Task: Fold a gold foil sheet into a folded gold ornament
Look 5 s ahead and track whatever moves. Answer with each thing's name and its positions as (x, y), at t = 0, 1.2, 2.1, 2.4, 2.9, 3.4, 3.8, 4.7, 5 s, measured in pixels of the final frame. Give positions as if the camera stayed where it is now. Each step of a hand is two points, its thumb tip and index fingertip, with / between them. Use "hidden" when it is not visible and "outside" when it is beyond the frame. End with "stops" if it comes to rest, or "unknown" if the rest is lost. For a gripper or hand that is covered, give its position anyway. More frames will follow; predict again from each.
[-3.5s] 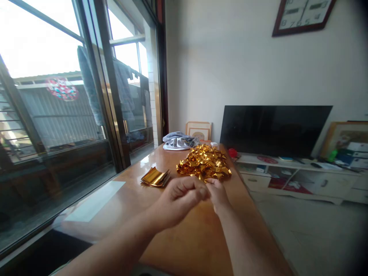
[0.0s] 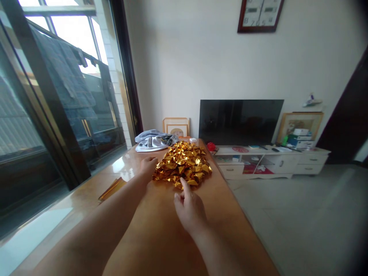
gold foil sheet with white back: (112, 189) (112, 191) (112, 191) (114, 186) (142, 196) (157, 218) (164, 219) (162, 216) (161, 215)
left hand: (160, 161)/(159, 163) (128, 196)/(125, 204) (122, 194)/(120, 200) (117, 186)/(115, 188) (136, 185)/(136, 192) (153, 198)/(151, 193) (162, 221)/(161, 219) (160, 238)/(161, 236) (159, 236)/(158, 239)
right hand: (179, 197)/(181, 180) (172, 205)/(178, 214) (172, 206)/(176, 215) (172, 204)/(177, 213) (169, 196)/(169, 186) (172, 212)/(170, 201) (177, 214)/(176, 214) (178, 220)/(180, 222) (178, 236)/(177, 233)

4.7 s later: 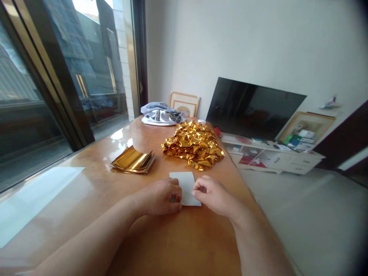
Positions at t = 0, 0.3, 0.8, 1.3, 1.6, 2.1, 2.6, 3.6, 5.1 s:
left hand: (178, 207)/(179, 206) (176, 205)/(176, 208) (174, 197)/(171, 204) (174, 198)/(169, 203) (173, 200)/(168, 203) (174, 198)/(168, 203) (174, 197)/(169, 201) (175, 200)/(188, 202) (174, 200)/(188, 203)
right hand: (196, 194)/(197, 196) (195, 207)/(194, 205) (195, 199)/(199, 203) (193, 199)/(197, 200) (194, 199)/(197, 200) (194, 199)/(197, 200) (194, 199)/(197, 199) (195, 197)/(202, 198) (194, 199)/(195, 198)

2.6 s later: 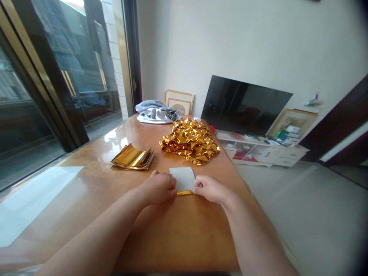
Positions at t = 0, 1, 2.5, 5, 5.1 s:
left hand: (175, 190)/(170, 194) (176, 193)/(189, 195) (176, 193)/(188, 196) (174, 195)/(173, 193) (174, 195)/(173, 192)

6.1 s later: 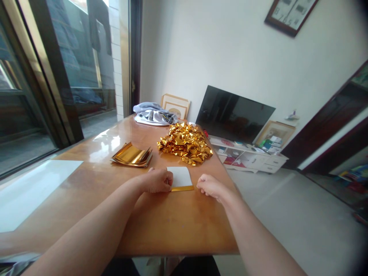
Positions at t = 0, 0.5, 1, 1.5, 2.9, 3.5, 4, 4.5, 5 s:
gold foil sheet with white back: (180, 179) (180, 178) (181, 168) (180, 159) (178, 175) stops
left hand: (169, 189)/(169, 188) (169, 184)/(170, 184) (182, 172)/(179, 175) (173, 172)/(173, 172) (172, 183)/(170, 185) (171, 181)/(170, 183) (171, 181)/(169, 182) (167, 179)/(172, 179) (171, 184)/(183, 187)
right hand: (198, 188)/(199, 187) (193, 189)/(194, 188) (186, 178)/(188, 180) (193, 177)/(193, 176) (188, 184)/(188, 185) stops

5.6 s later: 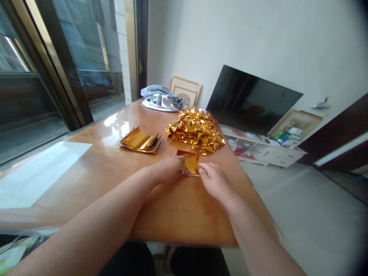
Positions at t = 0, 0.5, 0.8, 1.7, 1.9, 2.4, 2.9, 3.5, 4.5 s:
gold foil sheet with white back: (189, 163) (189, 164) (190, 163) (186, 161) (185, 161) (183, 161) (183, 160) (187, 163) (193, 154)
left hand: (183, 174)/(191, 178) (183, 174)/(191, 177) (184, 174)/(190, 178) (172, 171)/(177, 176) (173, 172)/(177, 174) (174, 169)/(176, 172) (177, 170)/(177, 170) (178, 170)/(175, 169) (181, 152)/(175, 155)
right hand: (201, 171)/(197, 168) (196, 189)/(199, 173) (201, 170)/(199, 172) (181, 174)/(182, 167) (177, 173)/(177, 167) (171, 175)/(173, 168) (173, 176)/(178, 169) (196, 180)/(198, 178) (197, 165)/(200, 166)

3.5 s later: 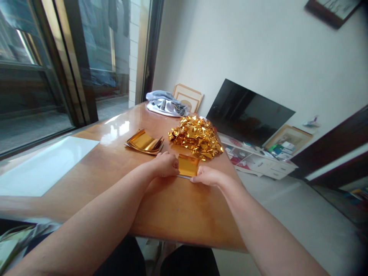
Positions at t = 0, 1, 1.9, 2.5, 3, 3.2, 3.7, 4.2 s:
gold foil sheet with white back: (187, 166) (194, 159) (192, 159) (191, 168) (191, 168) stops
left hand: (178, 173)/(176, 172) (183, 156)/(177, 158) (181, 160)/(183, 160) (184, 172)/(184, 173) (181, 174)/(182, 177) (180, 174)/(179, 177) (179, 168)/(180, 169) (178, 168)/(180, 169)
right hand: (195, 184)/(198, 181) (197, 169)/(200, 171) (207, 158)/(200, 159) (196, 172)/(196, 166) (197, 179)/(195, 180) (197, 178)/(195, 180) (196, 174)/(197, 175) (196, 175)/(196, 175)

